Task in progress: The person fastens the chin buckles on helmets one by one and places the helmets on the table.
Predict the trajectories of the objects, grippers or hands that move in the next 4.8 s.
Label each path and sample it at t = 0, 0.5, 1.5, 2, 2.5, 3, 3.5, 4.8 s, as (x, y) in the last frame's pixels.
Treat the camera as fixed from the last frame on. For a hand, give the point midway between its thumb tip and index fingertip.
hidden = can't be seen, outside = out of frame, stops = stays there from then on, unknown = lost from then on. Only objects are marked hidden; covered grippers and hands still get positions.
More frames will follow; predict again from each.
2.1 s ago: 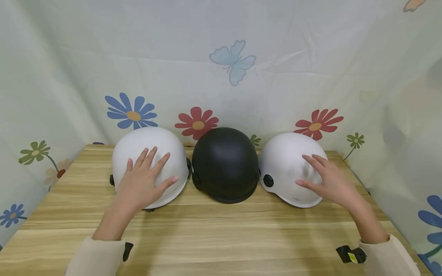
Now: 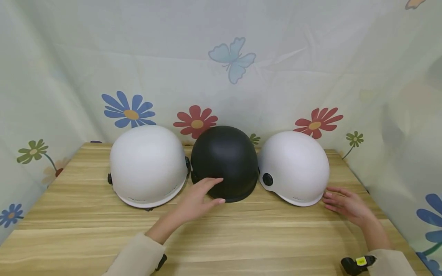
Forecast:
left hand: (219, 188) (239, 193) (264, 190) (265, 188) (268, 186) stops

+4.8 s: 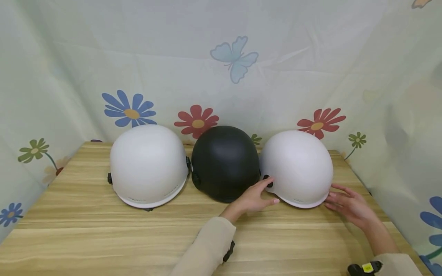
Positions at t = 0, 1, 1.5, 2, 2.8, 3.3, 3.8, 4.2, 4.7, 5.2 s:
left hand: (271, 187) (267, 185) (267, 186) (264, 175) (266, 174) (264, 173) (267, 172) (264, 174) stops
right hand: (324, 189) (331, 172) (331, 166) (329, 161) (320, 157) (313, 162) (310, 166) (303, 171) (300, 174) (292, 181)

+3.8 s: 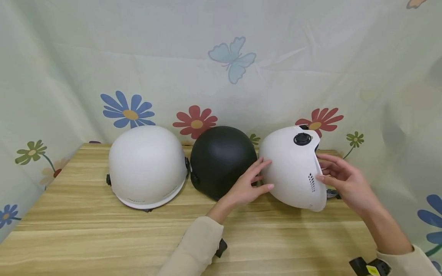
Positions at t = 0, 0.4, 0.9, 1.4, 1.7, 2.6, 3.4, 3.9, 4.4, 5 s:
white helmet: (292, 167) (289, 166) (289, 166) (290, 164) (296, 165) (302, 167) (302, 169) stops
right hand: (309, 165) (302, 171) (298, 173) (290, 181) (287, 187) (286, 192) (289, 193) (309, 186) (324, 176) (333, 167)

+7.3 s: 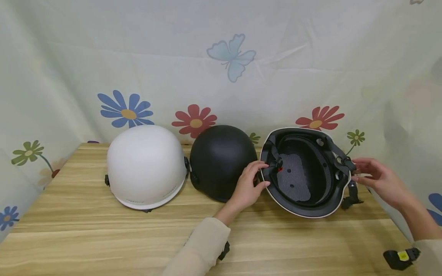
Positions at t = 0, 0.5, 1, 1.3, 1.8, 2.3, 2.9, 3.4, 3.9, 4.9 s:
right hand: (343, 168) (344, 175) (347, 182) (349, 188) (352, 196) (360, 197) (364, 189) (353, 184) (337, 185) (311, 189)

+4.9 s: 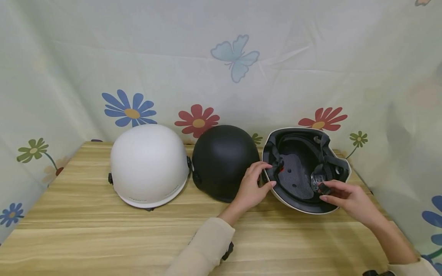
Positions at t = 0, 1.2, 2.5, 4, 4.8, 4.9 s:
left hand: (268, 173) (274, 174) (275, 173) (264, 170) (269, 164) (269, 165)

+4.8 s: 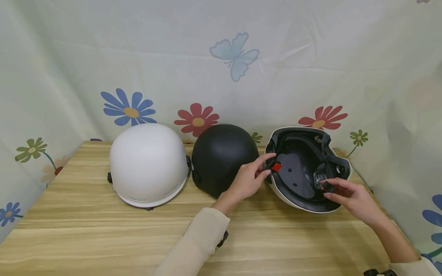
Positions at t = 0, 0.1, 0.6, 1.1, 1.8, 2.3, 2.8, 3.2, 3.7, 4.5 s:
left hand: (268, 163) (268, 163) (265, 166) (264, 164) (268, 163) (271, 160) (275, 162) (279, 162) stops
right hand: (317, 187) (316, 187) (317, 186) (320, 179) (317, 171) (308, 167) (300, 167) stops

